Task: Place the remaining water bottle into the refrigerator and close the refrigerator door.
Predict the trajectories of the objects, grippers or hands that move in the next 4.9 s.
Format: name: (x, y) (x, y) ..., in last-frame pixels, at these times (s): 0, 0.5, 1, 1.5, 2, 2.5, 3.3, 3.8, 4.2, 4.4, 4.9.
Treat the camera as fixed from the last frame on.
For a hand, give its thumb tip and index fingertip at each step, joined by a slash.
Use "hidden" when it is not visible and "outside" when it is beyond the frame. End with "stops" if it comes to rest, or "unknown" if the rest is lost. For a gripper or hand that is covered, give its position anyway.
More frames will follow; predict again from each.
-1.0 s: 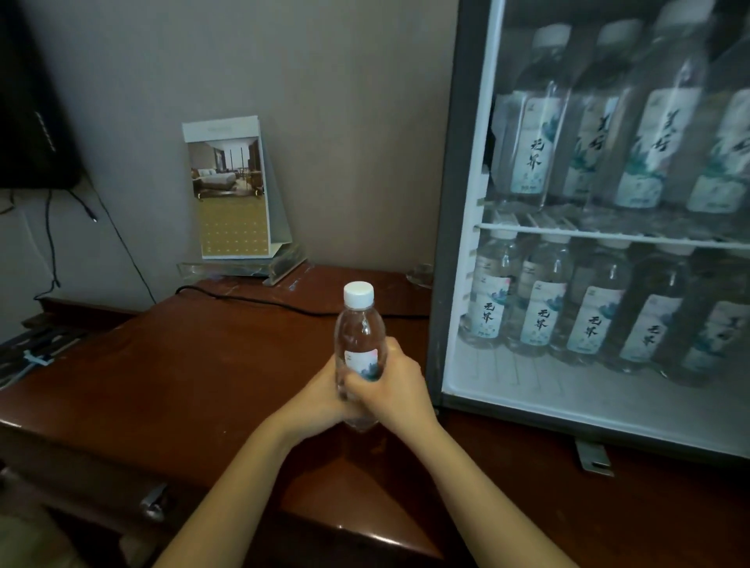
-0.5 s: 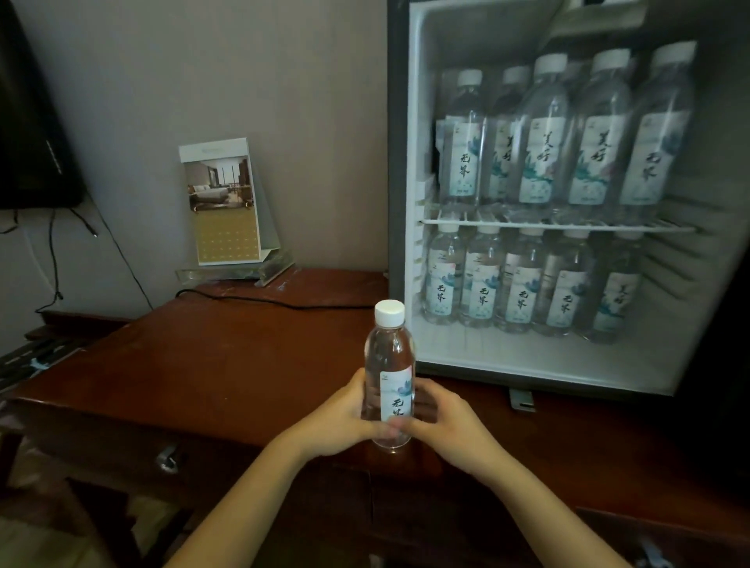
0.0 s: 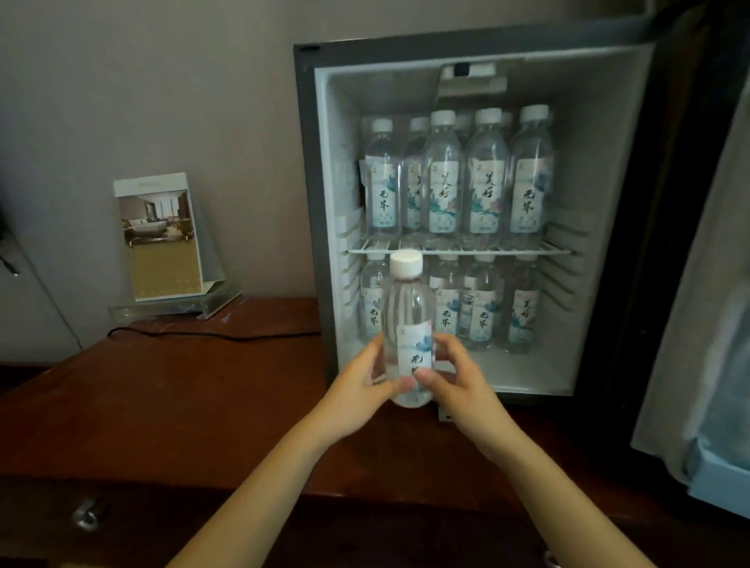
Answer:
clear water bottle with white cap: (409, 329) (395, 182) (405, 187) stops
dark gray mini refrigerator door: (698, 275) (698, 275) (698, 275) (698, 275) (698, 275) (698, 275) outside outside outside outside outside
left hand: (415, 379)/(411, 332) (403, 223)/(383, 180) (399, 220)/(388, 192) (395, 219)/(383, 197) (391, 236)/(383, 201) (443, 211)/(442, 190) outside outside outside outside unknown
right hand: (411, 366)/(414, 334) (399, 216)/(412, 185) (406, 211)/(420, 211) (407, 212)/(411, 219) (405, 219)/(411, 238) (496, 200)/(495, 223) outside outside unknown

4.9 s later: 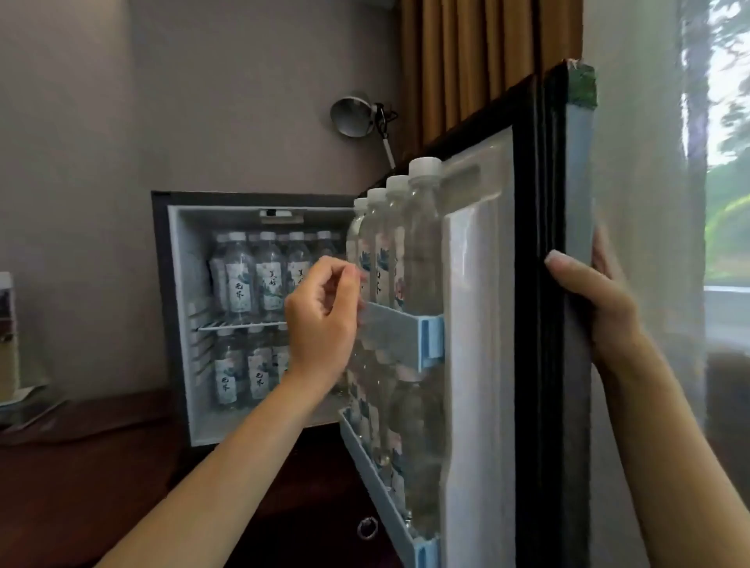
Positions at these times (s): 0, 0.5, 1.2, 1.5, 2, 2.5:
dark gray mini refrigerator door: (463, 328) (285, 320) (303, 315) stops
left hand: (353, 263)/(368, 279) (136, 275)/(162, 274) (175, 341)/(151, 314) (179, 343)/(160, 311) (175, 340)/(176, 342) (171, 352)/(170, 354)
right hand: (540, 263)/(542, 193) (159, 275)/(213, 180) (177, 338)/(169, 294) (190, 342)/(175, 291) (189, 341)/(174, 292) (185, 348)/(173, 292)

